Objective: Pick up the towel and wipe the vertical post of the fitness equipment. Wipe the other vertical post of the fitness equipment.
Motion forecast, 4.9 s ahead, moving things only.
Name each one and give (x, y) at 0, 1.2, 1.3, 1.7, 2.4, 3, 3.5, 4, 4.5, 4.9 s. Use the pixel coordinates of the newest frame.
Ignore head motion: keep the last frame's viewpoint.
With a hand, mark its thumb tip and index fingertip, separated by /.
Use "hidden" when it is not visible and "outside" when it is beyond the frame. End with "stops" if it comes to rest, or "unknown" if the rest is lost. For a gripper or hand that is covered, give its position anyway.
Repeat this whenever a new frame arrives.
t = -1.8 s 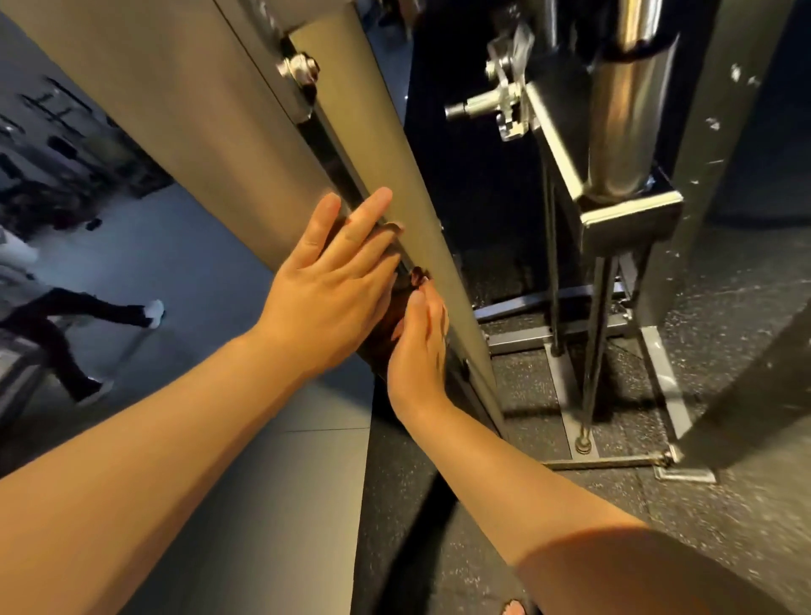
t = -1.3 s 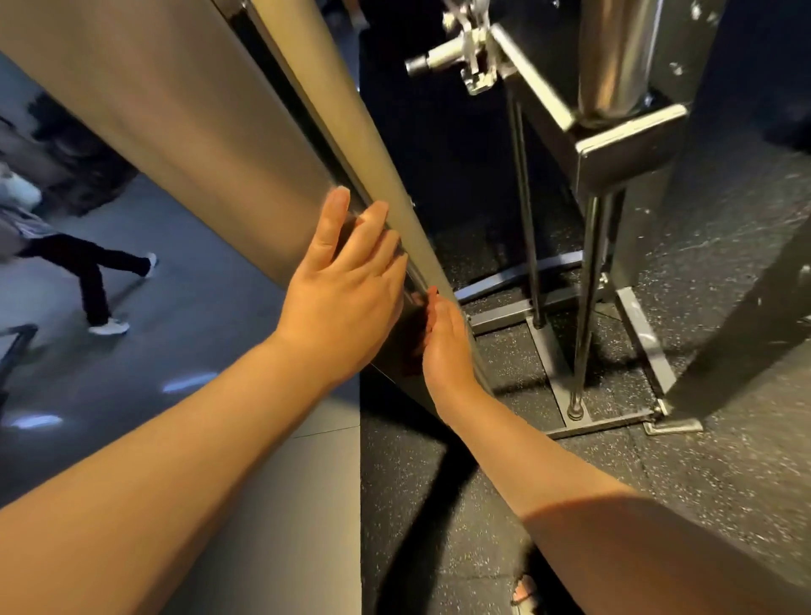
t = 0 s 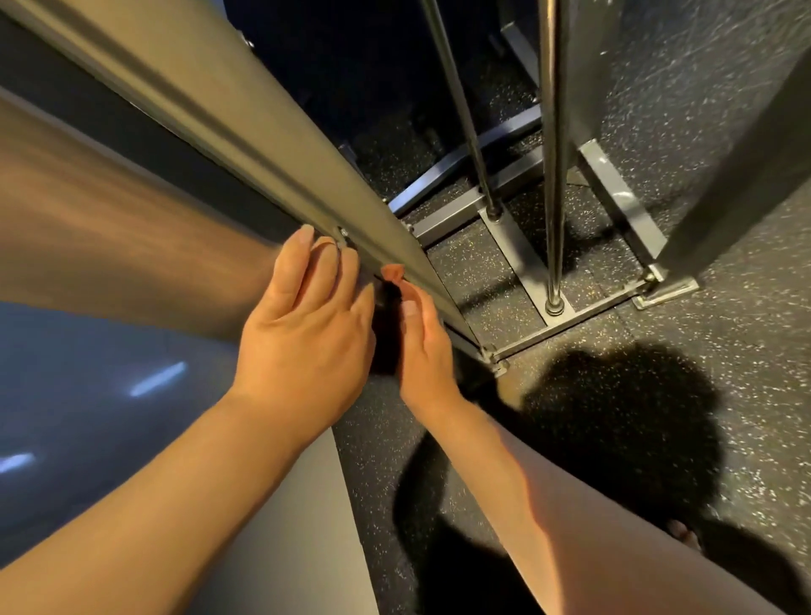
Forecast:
rust-red towel: (388, 311) (527, 349) (561, 342) hidden hidden hidden hidden hidden hidden hidden
left hand: (347, 304)/(334, 270) (504, 311)/(494, 288) (539, 300)/(532, 299) unknown
right hand: (407, 296)/(395, 276) (515, 339)/(491, 348) (544, 336)/(519, 343) unknown

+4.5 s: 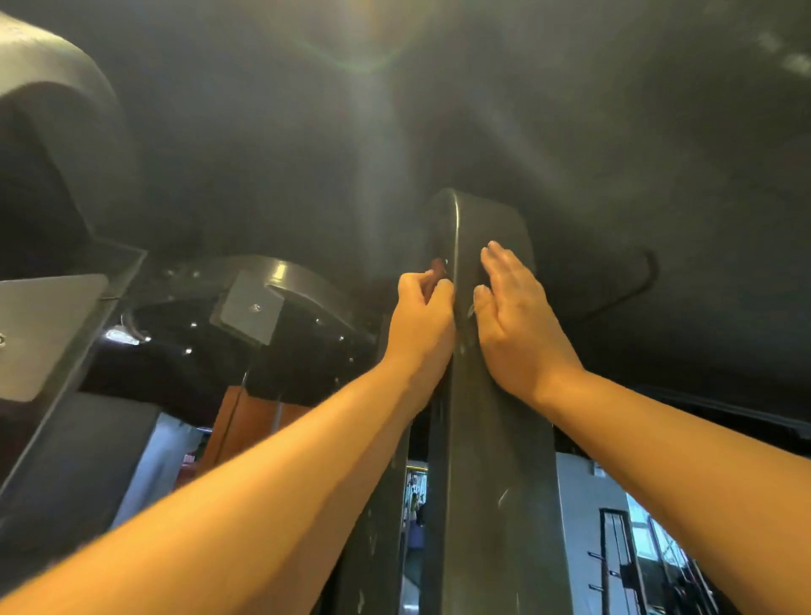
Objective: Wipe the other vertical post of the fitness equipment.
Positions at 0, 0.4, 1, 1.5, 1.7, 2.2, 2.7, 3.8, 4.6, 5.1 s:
rust-red towel: (435, 281) (438, 259) (437, 273) (436, 274) (436, 254) (439, 252) (442, 264) (440, 305) (434, 399) (432, 358)
left hand: (446, 282)/(440, 274) (432, 263)/(437, 244) (432, 288)/(439, 261) (430, 290)/(438, 265) (434, 266)/(439, 241) (438, 267)/(442, 234) (440, 269)/(441, 240) (431, 323)/(439, 288) (424, 410)/(433, 361) (427, 370)/(431, 332)
right hand: (478, 286)/(484, 246) (472, 277)/(474, 242) (465, 278)/(469, 241) (465, 273)/(468, 237) (469, 274)/(468, 239) (466, 276)/(468, 241) (461, 278)/(468, 241) (464, 304)/(467, 254) (456, 327)/(465, 270) (456, 326)/(465, 269)

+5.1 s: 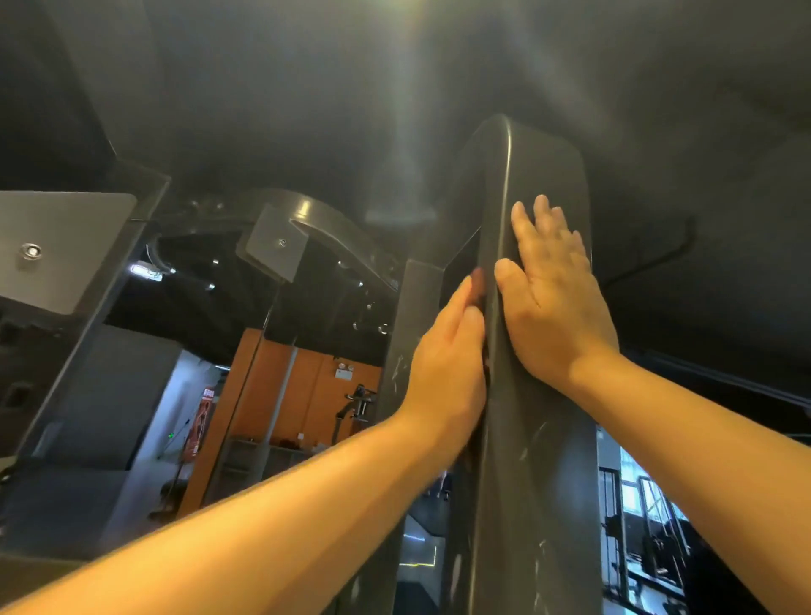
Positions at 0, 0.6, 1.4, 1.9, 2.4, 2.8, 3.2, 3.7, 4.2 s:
rust-red towel: (476, 292) (486, 269) (476, 354) (474, 383) (470, 413) (470, 404) (478, 363) (472, 397) (470, 385)
left hand: (472, 303)/(476, 266) (481, 288)/(481, 244) (467, 376)/(472, 321) (465, 411)/(465, 350) (460, 436)/(458, 374) (463, 441)/(455, 370) (467, 398)/(463, 340) (464, 434)/(457, 372) (466, 412)/(460, 357)
right hand: (507, 258)/(519, 199) (513, 266)/(523, 212) (509, 283)/(520, 225) (504, 283)/(518, 221) (503, 299)/(516, 235) (501, 317)/(511, 253) (502, 346)/(519, 279) (497, 379)/(522, 310) (493, 401)/(520, 328)

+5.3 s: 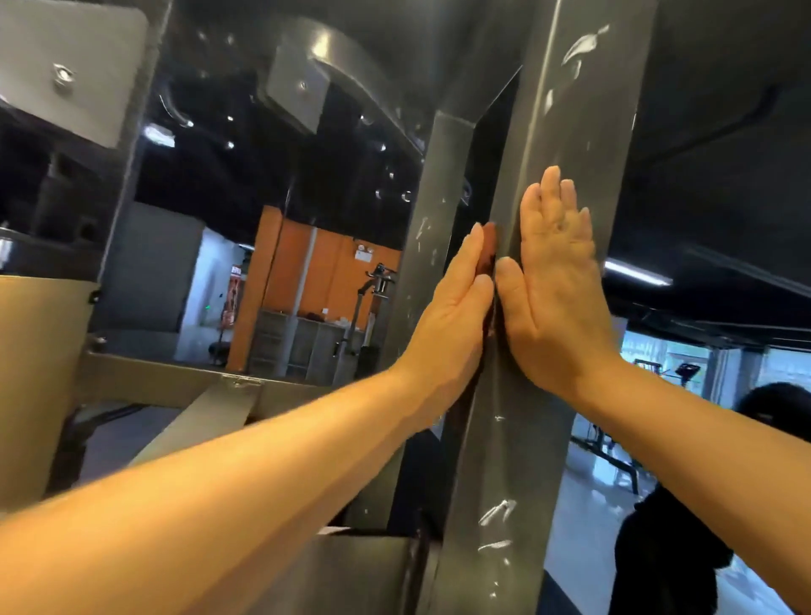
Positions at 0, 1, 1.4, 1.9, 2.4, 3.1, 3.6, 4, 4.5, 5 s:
rust-red towel: (487, 254) (476, 314) (470, 312) (447, 401) (452, 386) (473, 317) (497, 222) (469, 361) (544, 257) (547, 149)
left hand: (485, 280)/(481, 229) (468, 339)/(465, 290) (467, 332)/(467, 282) (465, 416)/(442, 369) (459, 385)/(449, 348) (470, 310)/(479, 272) (489, 240)/(490, 203) (474, 395)/(468, 332) (535, 253)/(519, 191) (559, 198)/(528, 109)
right hand: (508, 258)/(542, 182) (501, 285)/(536, 212) (501, 285)/(538, 213) (499, 292)/(531, 220) (511, 295)/(533, 225) (511, 296)/(532, 225) (508, 299)/(526, 229) (506, 294)/(524, 228) (539, 299)/(565, 205) (553, 145)/(565, 94)

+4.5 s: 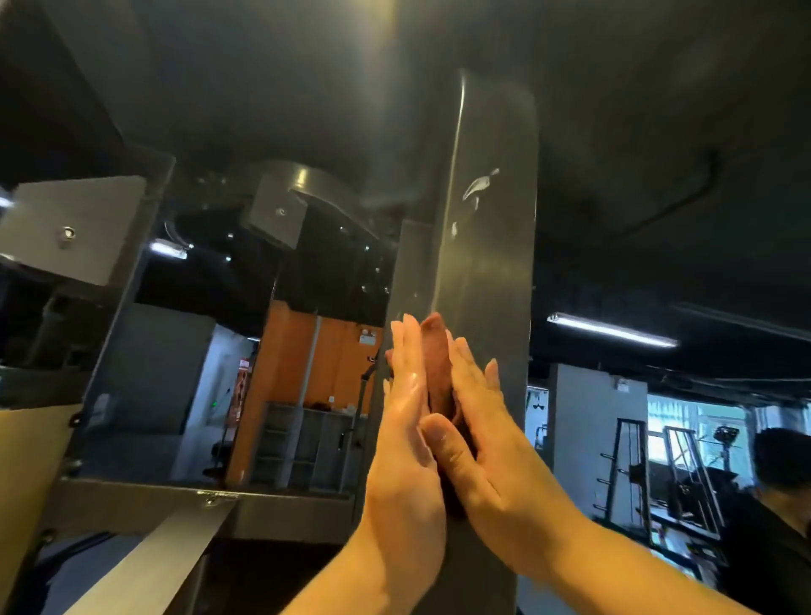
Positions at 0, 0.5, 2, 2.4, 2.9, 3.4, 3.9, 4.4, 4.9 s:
rust-red towel: (437, 374) (451, 269) (475, 172) (490, 156) (479, 167) (480, 173) (479, 168) (468, 166) (471, 196)
left hand: (424, 373)/(420, 312) (462, 312)/(418, 246) (453, 223)/(447, 184) (451, 219)/(453, 185) (453, 198)/(444, 172) (447, 218)/(446, 178) (454, 219)/(450, 180) (440, 218)/(443, 182) (439, 229)/(445, 189)
right hand: (430, 417)/(449, 328) (458, 265)/(455, 228) (486, 170)/(484, 125) (505, 159)/(506, 110) (494, 164)/(494, 127) (493, 178)/(490, 141) (492, 173)/(486, 136) (480, 165)/(473, 136) (483, 205)/(469, 165)

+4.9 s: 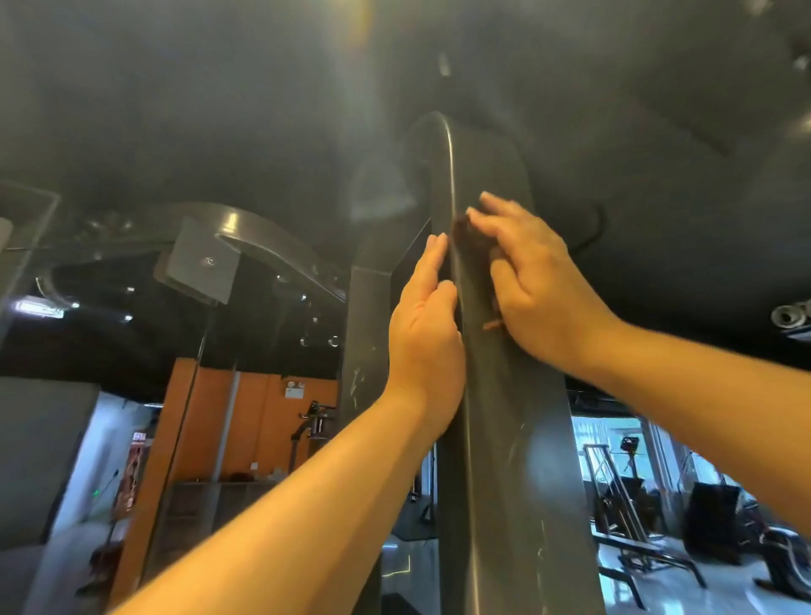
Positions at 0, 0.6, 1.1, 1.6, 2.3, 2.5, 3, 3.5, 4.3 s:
rust-red towel: (475, 245) (470, 183) (477, 170) (472, 160) (480, 239) (477, 181) (495, 233) (490, 284) (518, 496)
left hand: (449, 284)/(443, 236) (463, 205)/(442, 174) (458, 218)/(437, 183) (460, 218)/(437, 183) (454, 223)/(441, 188) (447, 220)/(435, 185) (459, 230)/(440, 193) (457, 285)/(436, 244) (463, 373)/(429, 321)
right hand: (495, 254)/(468, 211) (487, 184)/(467, 154) (491, 179)/(475, 137) (488, 165)/(473, 130) (493, 238)/(461, 205) (489, 180)/(473, 153) (516, 237)/(500, 206) (511, 299)/(493, 248) (523, 531)/(495, 455)

